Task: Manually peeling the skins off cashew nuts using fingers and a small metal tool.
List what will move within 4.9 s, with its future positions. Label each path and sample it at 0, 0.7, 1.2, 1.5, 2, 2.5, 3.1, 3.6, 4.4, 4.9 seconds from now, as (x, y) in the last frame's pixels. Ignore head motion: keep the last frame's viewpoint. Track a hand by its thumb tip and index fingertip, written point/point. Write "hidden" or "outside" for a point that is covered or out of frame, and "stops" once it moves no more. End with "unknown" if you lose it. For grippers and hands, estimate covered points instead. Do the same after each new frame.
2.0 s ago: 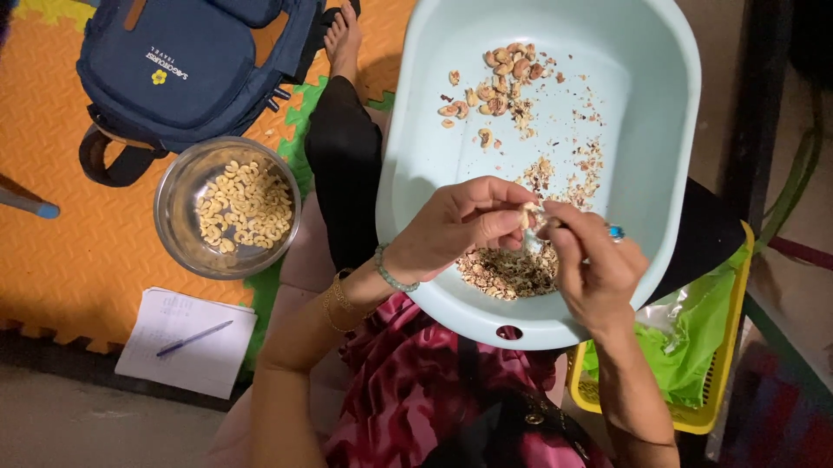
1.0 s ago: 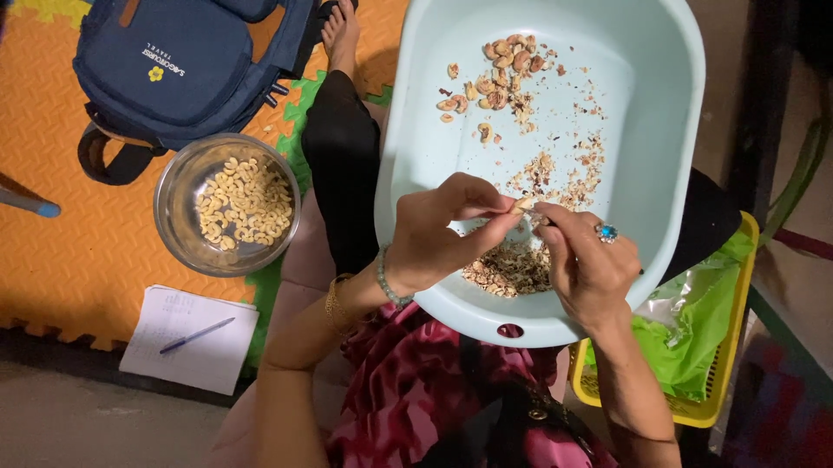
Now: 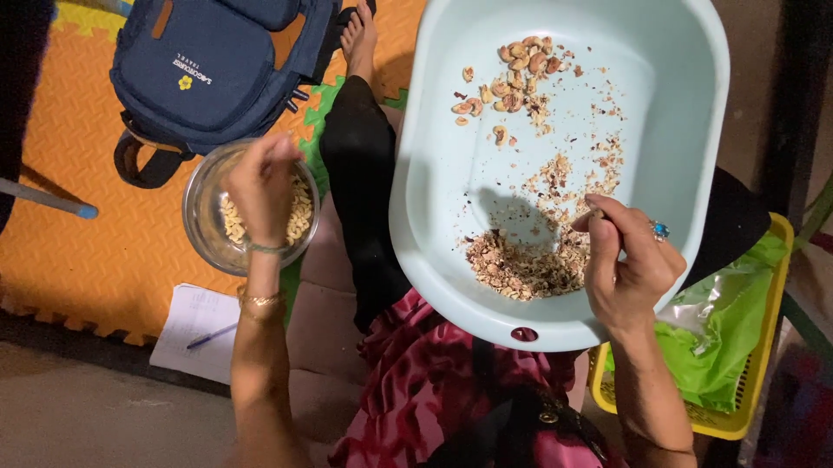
small metal peeling knife with black handle: (596, 212) (601, 212) (598, 210) (596, 210) (605, 204) (592, 198) (612, 209) (627, 216) (603, 201) (592, 199)
cashew nut: hidden hidden hidden hidden (516, 103) (580, 186) (603, 198) (606, 202) (597, 178) (593, 174)
left hand: (289, 141)/(294, 134) (483, 52)/(497, 71) (456, 88)/(464, 105) (446, 99)/(469, 108) (506, 112)/(507, 122) (573, 190)/(582, 173) (594, 199)/(603, 180) (595, 202)/(605, 187) (589, 184)/(593, 163) (581, 184)/(587, 150)
right hand: (600, 212)/(586, 197) (605, 217)/(597, 198) (603, 216)/(595, 197) (602, 216)/(591, 198) (611, 211)/(600, 195) (595, 204)/(584, 181) (594, 207)/(601, 197) (599, 209)/(607, 205) (600, 210)/(604, 170) (592, 209)/(590, 182)

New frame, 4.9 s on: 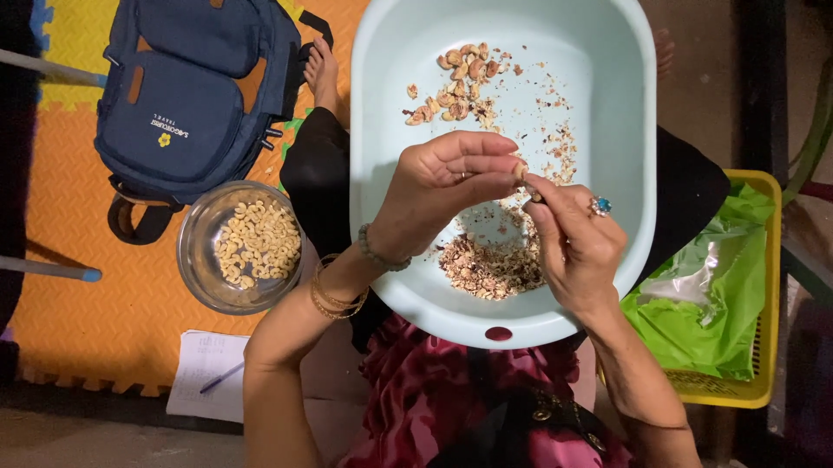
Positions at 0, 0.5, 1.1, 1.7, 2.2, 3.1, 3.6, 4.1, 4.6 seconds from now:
small metal peeling knife with black handle: (534, 194) (531, 194) (535, 191) (518, 192) (514, 196) (511, 201) stops
cashew nut: (519, 172) (518, 171) (511, 184) (498, 179) (499, 184) (495, 186) (495, 188) (493, 190) (495, 195)
left hand: (508, 183)/(512, 149) (508, 183)/(512, 145) (500, 199)/(506, 169) (487, 195)/(491, 155) (489, 197)/(488, 161) (480, 198)/(492, 168) (481, 199)/(493, 172) (480, 206)/(490, 174) (477, 208)/(489, 178)
right hand: (535, 203)/(528, 178) (530, 203)/(525, 178) (542, 192)/(534, 175) (526, 203)/(519, 188) (518, 201)/(512, 185) (522, 208)/(510, 192) (520, 210)/(506, 196) (514, 211)/(501, 196) (508, 205)/(500, 190)

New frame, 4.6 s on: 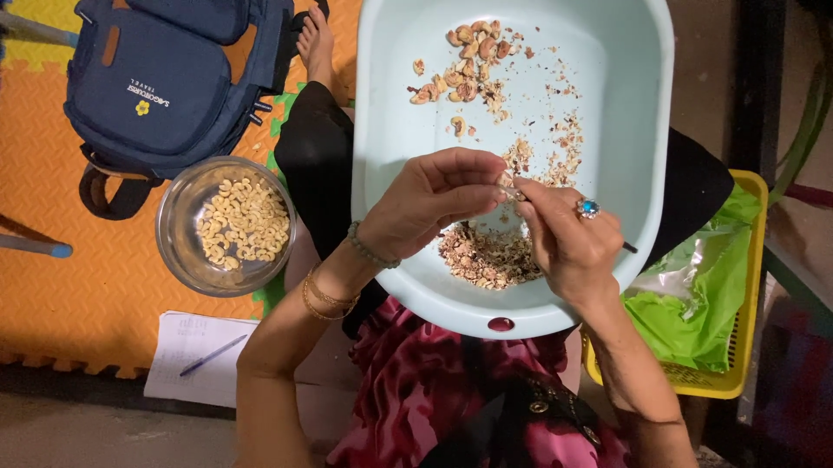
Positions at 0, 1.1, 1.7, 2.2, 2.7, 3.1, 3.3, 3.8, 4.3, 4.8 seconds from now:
small metal peeling knife with black handle: (518, 194) (517, 194) (516, 197) (517, 194) (514, 194) (515, 191) (516, 185) (513, 196) (529, 175) (513, 197)
left hand: (488, 197)/(501, 166) (494, 192)/(508, 162) (492, 197)/(502, 166) (490, 198)/(501, 169) (484, 194)/(500, 166) (485, 196)/(499, 169) (489, 194)/(500, 168) (492, 198)/(497, 169) (495, 211)/(502, 188) (490, 198)/(498, 171)
right hand: (520, 195)/(513, 179) (526, 200)/(516, 185) (528, 203)/(517, 192) (526, 195)/(518, 182) (524, 201)/(516, 188) (525, 194)/(519, 180) (529, 194)/(522, 181) (523, 201)/(515, 193) (535, 183)/(532, 172) (521, 204)/(514, 191)

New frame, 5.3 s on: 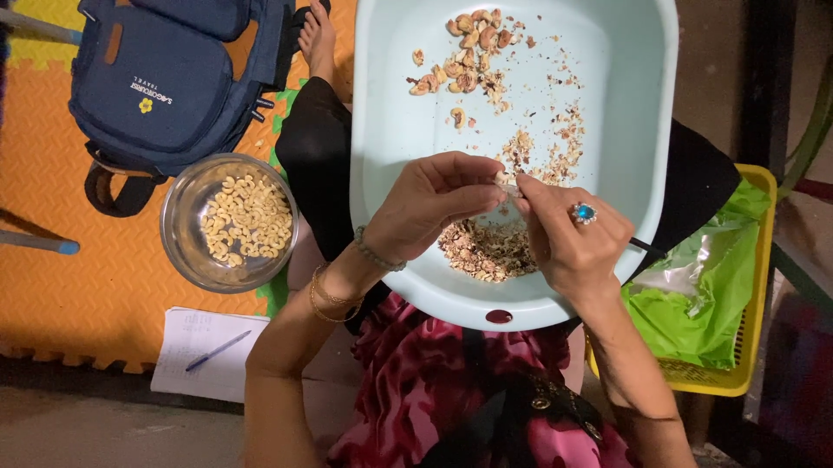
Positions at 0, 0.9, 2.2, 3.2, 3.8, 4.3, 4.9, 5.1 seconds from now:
small metal peeling knife with black handle: (515, 190) (541, 177) (541, 178) (535, 179) (543, 173) (535, 179) (528, 182) (528, 183)
cashew nut with brown skin: hidden hidden hidden hidden (503, 109) (512, 163) stops
left hand: (491, 195)/(499, 170) (494, 197)/(500, 171) (244, 174)/(235, 165) (443, 34)/(463, 26) (503, 129)/(521, 104) (497, 176)/(521, 153) stops
right hand: (524, 192)/(517, 181) (548, 183)/(543, 166) (546, 184)/(541, 171) (542, 189)/(542, 172) (551, 184)/(548, 168) (543, 188)/(537, 172) (535, 193)/(530, 177) (534, 192)/(526, 178)

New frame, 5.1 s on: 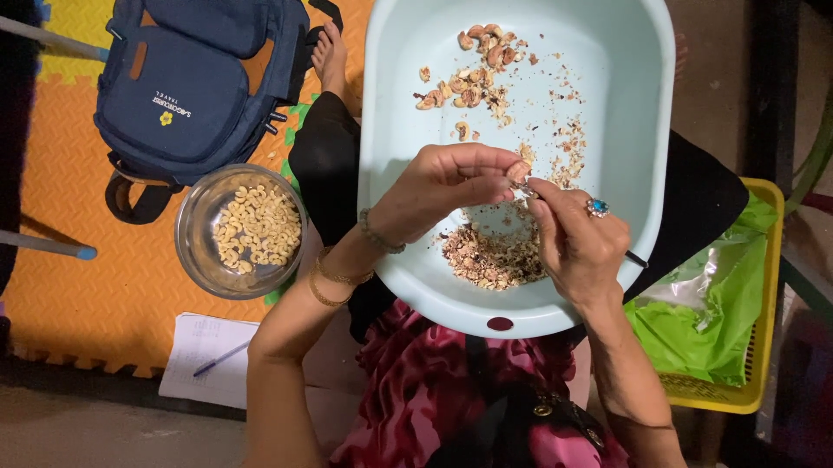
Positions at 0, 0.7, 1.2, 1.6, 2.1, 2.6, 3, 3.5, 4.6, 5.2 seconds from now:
small metal peeling knife with black handle: (528, 190) (548, 174) (554, 170) (550, 169) (571, 200) (531, 216) (533, 212) (566, 191) (554, 174) (568, 172)
cashew nut with brown skin: (518, 172) (488, 125) stops
cashew nut: hidden hidden hidden (483, 97) (532, 182) (449, 131) (444, 145) stops
cashew nut: hidden hidden hidden hidden hidden hidden hidden (505, 133) (535, 164) (529, 160)
left hand: (501, 186)/(520, 163) (471, 131)/(478, 131) (421, 85)/(440, 106) (481, 99)/(477, 102) (523, 189)/(525, 192) (433, 136)/(445, 133) (412, 79)/(439, 80) (503, 132)/(511, 127) (532, 176)/(540, 160) (525, 176)/(529, 149)
right hand: (534, 199)/(527, 185) (556, 181)/(547, 172) (561, 182)/(558, 164) (559, 181)/(556, 167) (535, 184)/(540, 173) (510, 216)/(509, 202) (507, 215)/(512, 194) (529, 181)/(541, 162) (558, 173)/(542, 162) (574, 175)/(561, 162)

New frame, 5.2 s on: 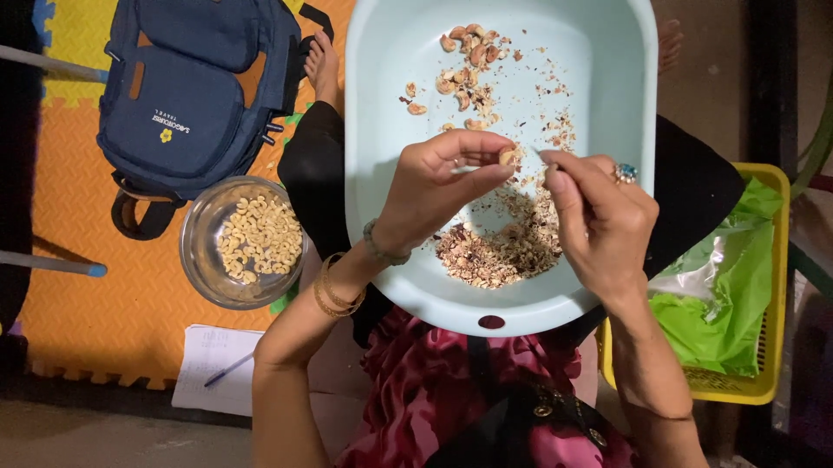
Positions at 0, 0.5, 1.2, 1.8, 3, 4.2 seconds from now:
small metal peeling knife with black handle: (551, 166) (523, 176) (523, 179) (527, 175) (537, 176) (522, 187)
cashew nut: (509, 157) (509, 159) (506, 169) (503, 171) (518, 178) (506, 183)
left hand: (505, 173)/(509, 146) (507, 178)/(505, 153) (500, 180)/(497, 163) (495, 189)/(495, 168) (513, 200)/(515, 175) (500, 191)/(492, 183)
right hand: (556, 169)/(543, 157) (530, 184)/(524, 168) (528, 185)/(526, 170) (535, 183)/(523, 175) (545, 186)/(537, 173) (531, 194)/(522, 182)

